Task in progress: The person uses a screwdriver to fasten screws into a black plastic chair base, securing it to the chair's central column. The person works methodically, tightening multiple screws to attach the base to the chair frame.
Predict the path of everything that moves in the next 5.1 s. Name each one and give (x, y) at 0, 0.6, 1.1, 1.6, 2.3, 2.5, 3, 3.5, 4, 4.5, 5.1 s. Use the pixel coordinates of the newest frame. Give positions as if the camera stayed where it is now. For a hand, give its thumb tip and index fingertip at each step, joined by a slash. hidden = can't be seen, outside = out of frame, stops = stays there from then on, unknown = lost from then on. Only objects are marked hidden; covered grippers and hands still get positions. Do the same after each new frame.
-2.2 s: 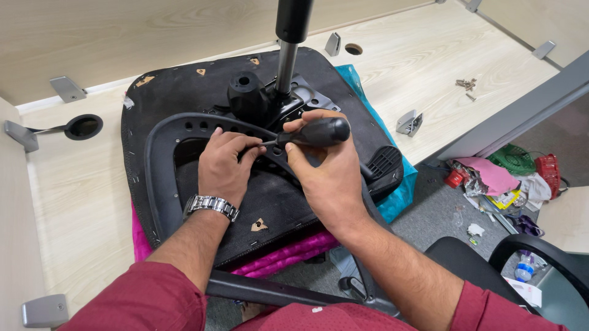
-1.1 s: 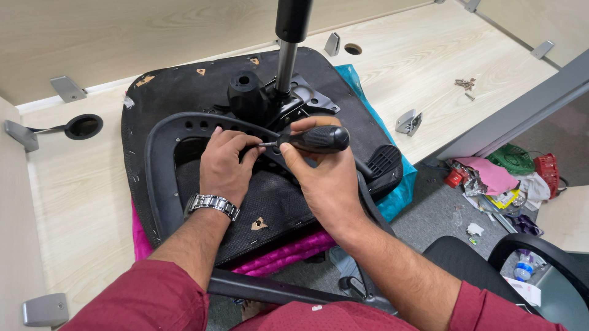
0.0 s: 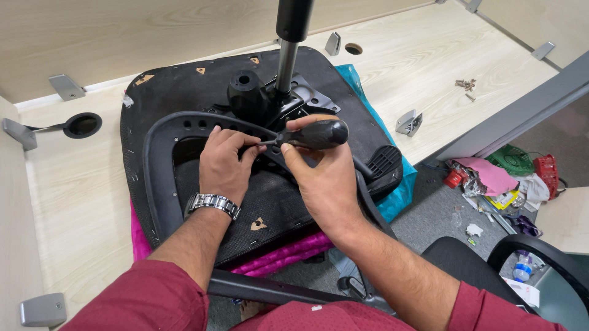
right hand: (281, 149)/(293, 127) (275, 154)/(293, 133) (277, 152)/(294, 129) (282, 149)/(301, 128) (283, 147)/(302, 129) (291, 141)/(312, 113) (285, 143)/(306, 114) (291, 144)/(310, 113) (283, 140)/(301, 113) stops

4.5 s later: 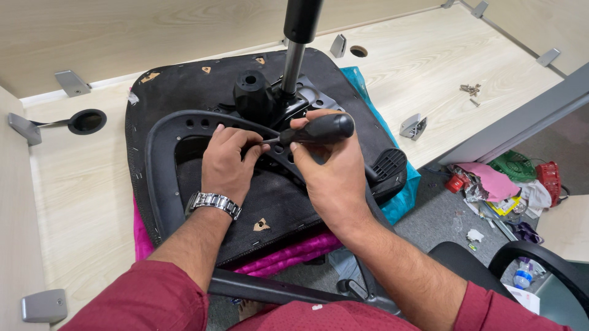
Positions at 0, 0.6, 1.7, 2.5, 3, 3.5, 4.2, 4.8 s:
right hand: (290, 144)/(308, 115) (287, 144)/(308, 117) (285, 142)/(309, 117) (285, 140)/(307, 115) (284, 142)/(302, 120) (286, 144)/(306, 118) (283, 146)/(298, 123) (283, 145)/(301, 131)

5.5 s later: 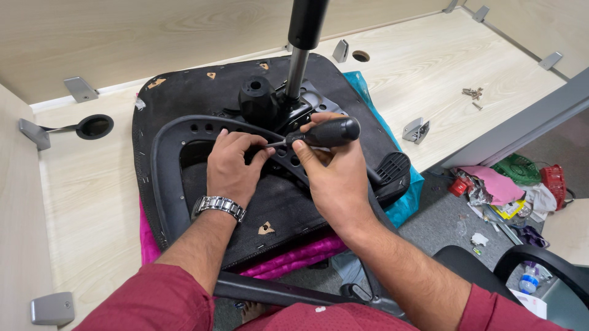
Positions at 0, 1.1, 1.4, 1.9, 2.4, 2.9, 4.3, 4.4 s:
right hand: (293, 141)/(313, 117) (297, 139)/(318, 114) (295, 141)/(318, 116) (293, 142)/(316, 115) (292, 146)/(315, 114) (291, 144)/(314, 114) (287, 149)/(307, 115) (283, 152)/(302, 122)

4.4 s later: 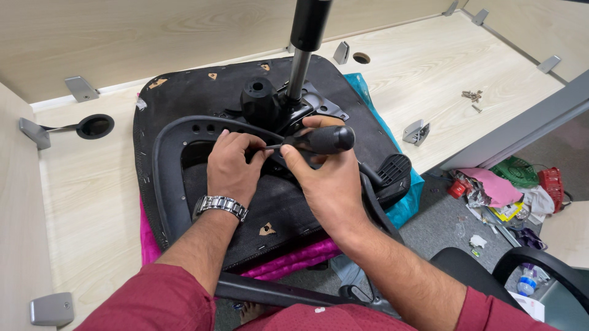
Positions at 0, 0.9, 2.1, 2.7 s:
right hand: (284, 153)/(303, 123) (287, 150)/(306, 124) (287, 146)/(307, 128) (292, 140)/(311, 115)

